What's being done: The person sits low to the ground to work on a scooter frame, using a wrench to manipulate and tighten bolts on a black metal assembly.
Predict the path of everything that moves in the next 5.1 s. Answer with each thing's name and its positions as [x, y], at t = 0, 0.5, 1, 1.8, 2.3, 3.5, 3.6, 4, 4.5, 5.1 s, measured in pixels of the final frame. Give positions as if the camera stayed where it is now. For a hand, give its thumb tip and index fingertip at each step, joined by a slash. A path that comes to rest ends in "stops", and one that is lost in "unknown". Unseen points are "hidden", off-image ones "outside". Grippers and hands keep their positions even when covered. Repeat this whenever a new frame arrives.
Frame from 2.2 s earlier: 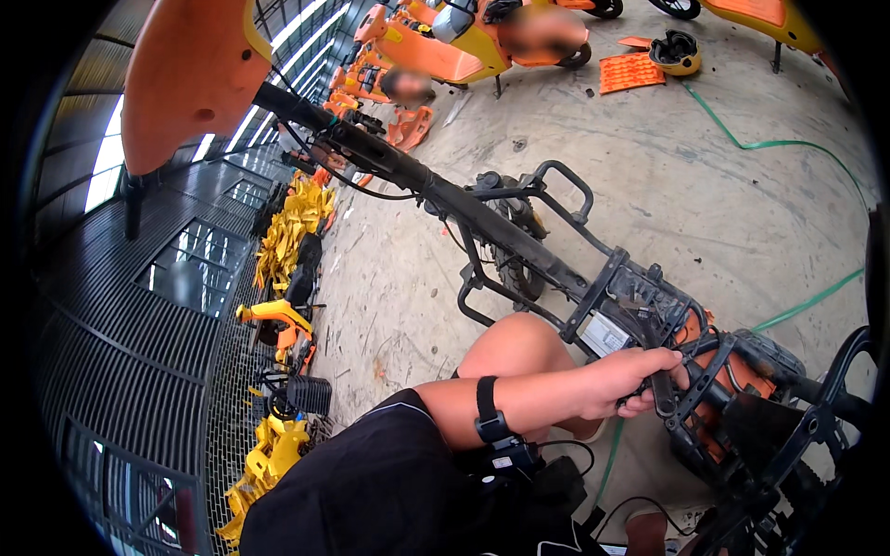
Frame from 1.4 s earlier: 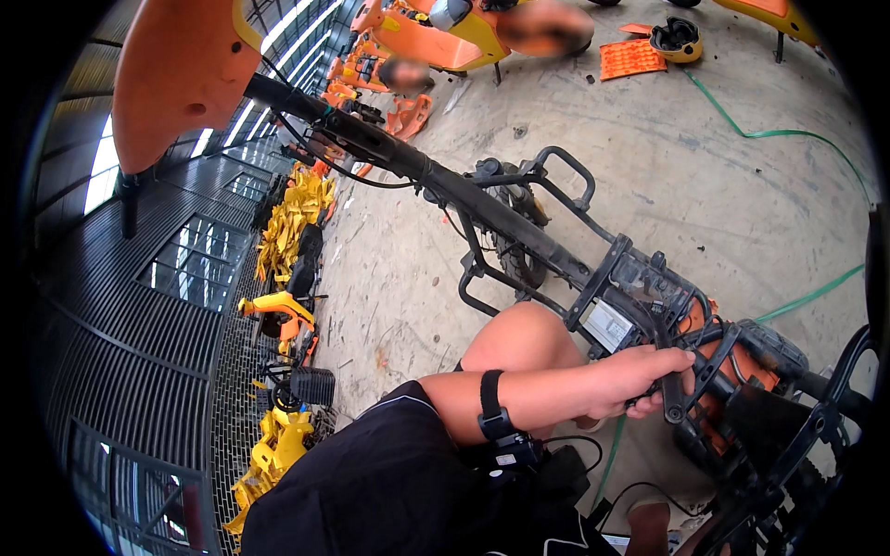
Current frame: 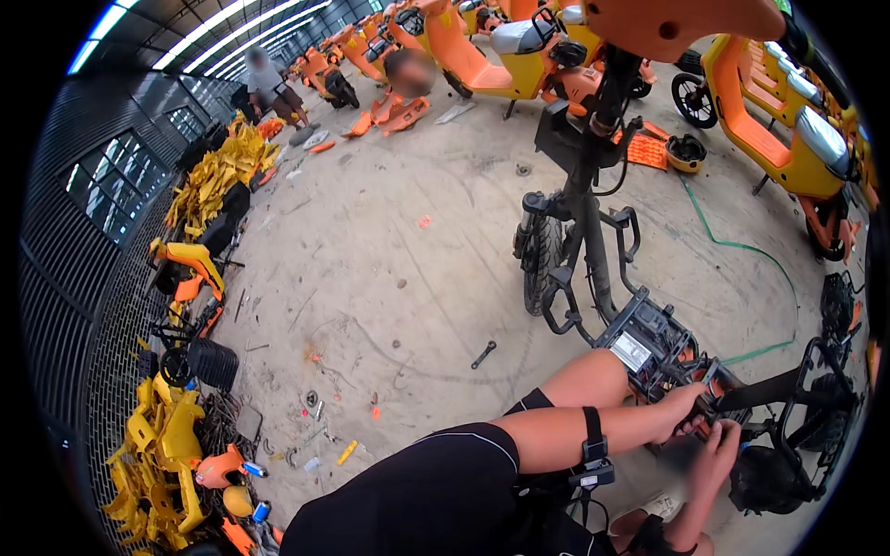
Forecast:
black adjustable wrench: [702, 409] [678, 411] [677, 400] [691, 436] [692, 386] [676, 448] [671, 447] [667, 447] [661, 447] [678, 444]
left hand: [703, 387]/[701, 412] [678, 389]/[681, 411] [673, 376]/[680, 402] [705, 442]/[663, 464] [695, 354]/[694, 374] [705, 373]/[705, 401] [702, 375]/[701, 401] [703, 389]/[700, 412] [699, 395]/[696, 413] [706, 430]/[705, 421]
right hand: [716, 425]/[715, 427] [679, 421]/[681, 422] [698, 418]/[700, 410] [724, 409]/[713, 414] [714, 405]/[713, 386] [679, 430]/[686, 403] [678, 429]/[690, 398] [678, 429]/[690, 395] [673, 421]/[678, 404] [694, 429]/[696, 406]

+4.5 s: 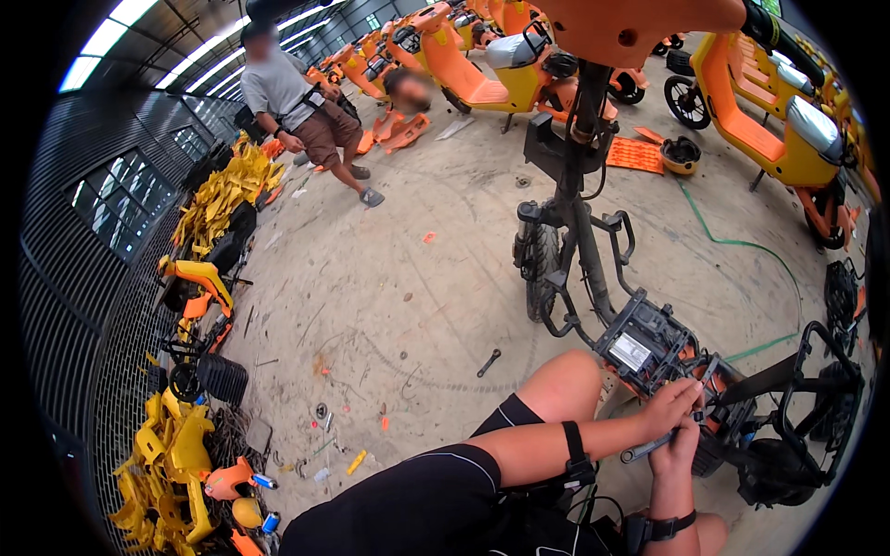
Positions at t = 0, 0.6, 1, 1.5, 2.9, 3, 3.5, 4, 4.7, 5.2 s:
black adjustable wrench: [661, 441] [678, 437] [690, 434] [714, 383] [660, 345] [653, 343] [648, 335] [650, 332] [644, 338] [637, 340]
handful of small black bolts: hidden hidden [709, 408] [705, 405] outside outside [644, 555] hidden outside [656, 547]
left hand: [697, 387]/[695, 405] [704, 421]/[703, 411] [682, 449]/[664, 440] [693, 398]/[679, 418] [656, 339]/[651, 350] [649, 337]/[644, 347] [638, 328]/[635, 339] [643, 326]/[641, 338] [639, 332]/[636, 344] [628, 333]/[625, 346]
right hand: [673, 416]/[677, 399] [694, 422]/[696, 399] [708, 419]/[714, 392] [744, 410]/[710, 382] outside outside [649, 552]/[647, 552] unknown

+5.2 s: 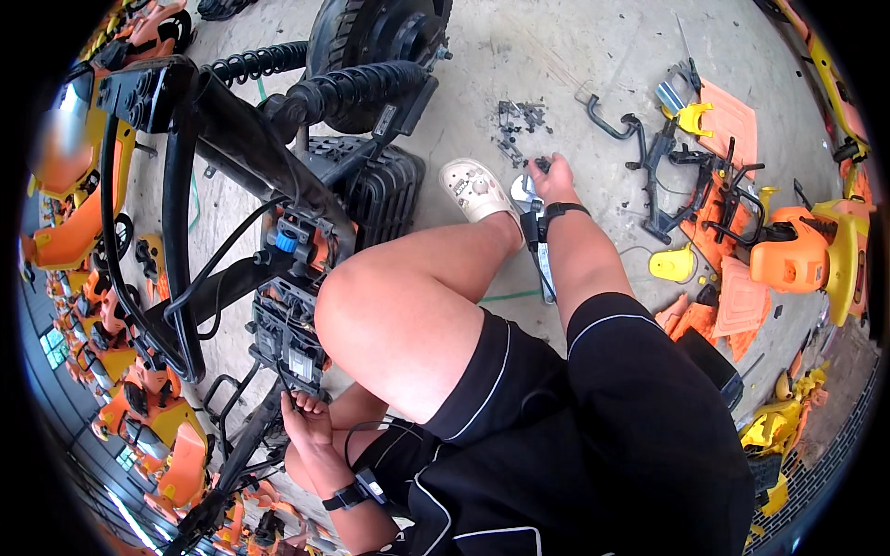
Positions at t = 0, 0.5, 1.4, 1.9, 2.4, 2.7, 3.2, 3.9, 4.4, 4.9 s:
black adjustable wrench: [282, 378] [286, 367] [302, 364] [298, 359] [293, 352] [298, 355] [297, 369] [274, 407] [227, 401] [259, 361]
large silver adjustable wrench: [535, 236] [535, 236] [539, 237] [540, 237] [563, 226] [613, 211] [640, 217] [613, 160] hidden hidden
left hand: [281, 392]/[291, 396] [284, 383]/[297, 387] [302, 376]/[314, 383] [297, 370]/[308, 376] [294, 365]/[306, 370] [296, 366]/[307, 373] [295, 383]/[305, 390] [272, 411]/[287, 415] [265, 411]/[290, 403] [321, 383]/[341, 363]
right hand: [555, 154]/[549, 156] [557, 154]/[543, 158] [537, 251]/[544, 248] [534, 256]/[545, 251] [559, 241]/[565, 241] [602, 200]/[604, 204] [613, 221]/[615, 229] [589, 145]/[584, 148] [244, 363]/[270, 312] [246, 391]/[256, 376]

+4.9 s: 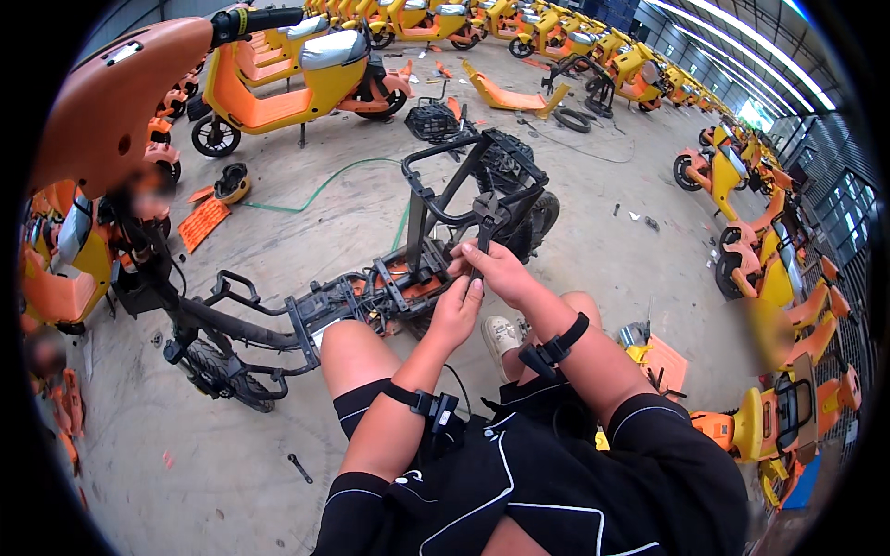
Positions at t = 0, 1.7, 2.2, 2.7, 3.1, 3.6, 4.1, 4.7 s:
black adjustable wrench: [480, 247] [564, 173] [564, 172] [561, 170] [556, 169] [552, 170] stops
left hand: [479, 284]/[478, 294] [460, 310]/[450, 308] [470, 322]/[462, 319] [473, 312]/[466, 310] [482, 298]/[479, 295] [524, 193]/[520, 177] [539, 176]/[534, 161] [537, 175]/[533, 160]
right hand: [467, 246]/[456, 254] [574, 189]/[558, 162] [574, 186]/[564, 173] [571, 182]/[569, 178] [569, 187]/[566, 178] [568, 182]/[564, 177] stops

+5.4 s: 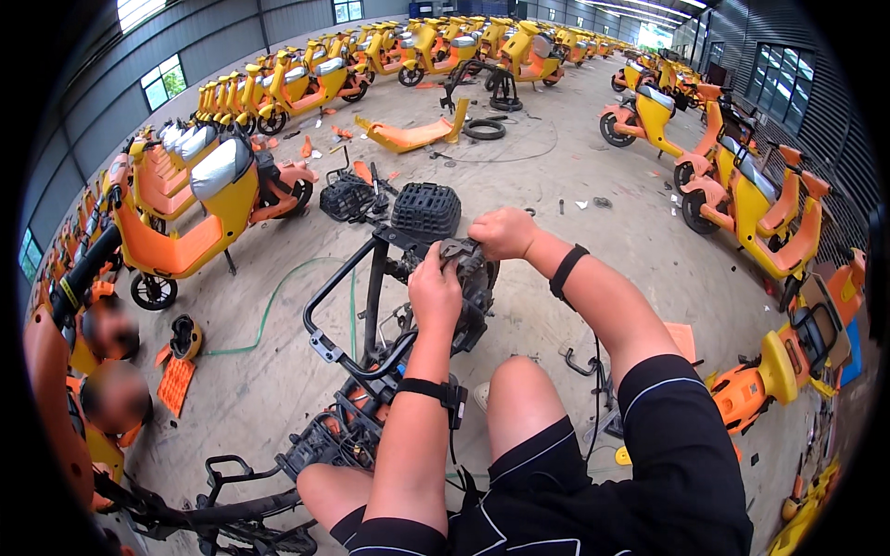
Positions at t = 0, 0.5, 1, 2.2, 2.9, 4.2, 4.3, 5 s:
black adjustable wrench: [476, 243] [465, 246] [472, 238] [503, 283] [501, 286] [490, 278] [506, 280] [483, 238]
left hand: [452, 261]/[440, 244] [451, 268]/[439, 251] [452, 260]/[443, 246] [452, 262]/[449, 253] [450, 262]/[447, 254] [443, 270]/[445, 267] [451, 267]/[451, 266] [465, 250]/[466, 255]
right hand: [483, 241]/[482, 238] [468, 240]/[464, 235] [480, 234]/[468, 232] [467, 257]/[480, 281] [470, 257]/[479, 283] [454, 253]/[474, 278] [466, 251]/[487, 277] [479, 225]/[497, 247]

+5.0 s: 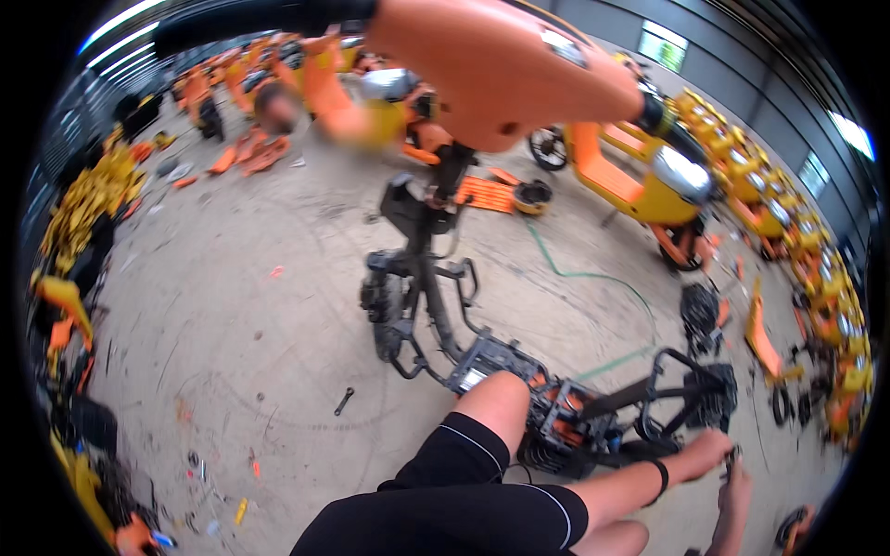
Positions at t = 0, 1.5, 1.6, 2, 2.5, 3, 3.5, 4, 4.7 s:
black adjustable wrench: [731, 464] hidden hidden [732, 487] [713, 498] [706, 501] [709, 495] [704, 499] [702, 491]

